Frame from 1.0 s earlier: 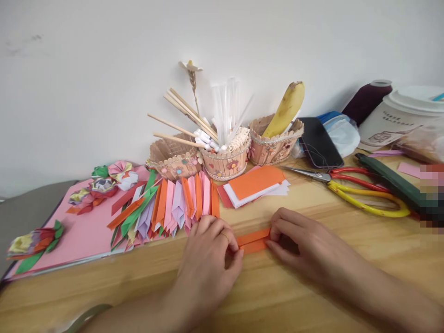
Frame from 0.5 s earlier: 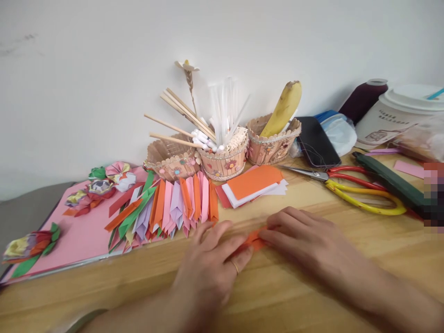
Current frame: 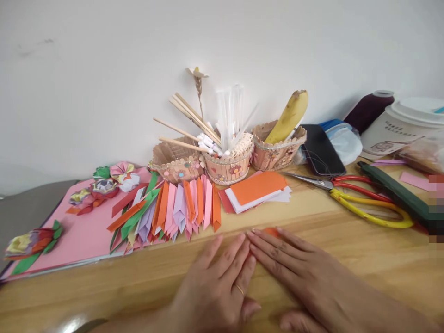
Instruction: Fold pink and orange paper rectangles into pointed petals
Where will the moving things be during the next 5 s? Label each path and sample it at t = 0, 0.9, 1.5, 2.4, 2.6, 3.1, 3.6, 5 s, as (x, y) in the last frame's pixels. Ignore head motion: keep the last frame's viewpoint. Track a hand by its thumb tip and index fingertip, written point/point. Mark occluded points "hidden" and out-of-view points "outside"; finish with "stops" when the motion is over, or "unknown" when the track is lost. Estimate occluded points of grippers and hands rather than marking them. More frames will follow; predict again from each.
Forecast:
orange paper strip folded into a petal: (258, 238) (253, 259) (250, 255) (251, 253) (251, 253) (255, 254) (248, 258) (212, 222)
left hand: (264, 297)/(254, 258) (247, 276)/(248, 267) (239, 259)/(238, 266) (229, 247)/(229, 250) (226, 247)/(230, 250) (237, 262)/(245, 253) (239, 255)/(240, 251) (196, 262)/(204, 256)
right hand: (275, 318)/(246, 252) (274, 268)/(261, 261) (264, 254)/(266, 258) (266, 238)/(267, 243) (271, 237)/(270, 245) (278, 247)/(264, 249) (258, 259)/(254, 256) (276, 201)/(256, 193)

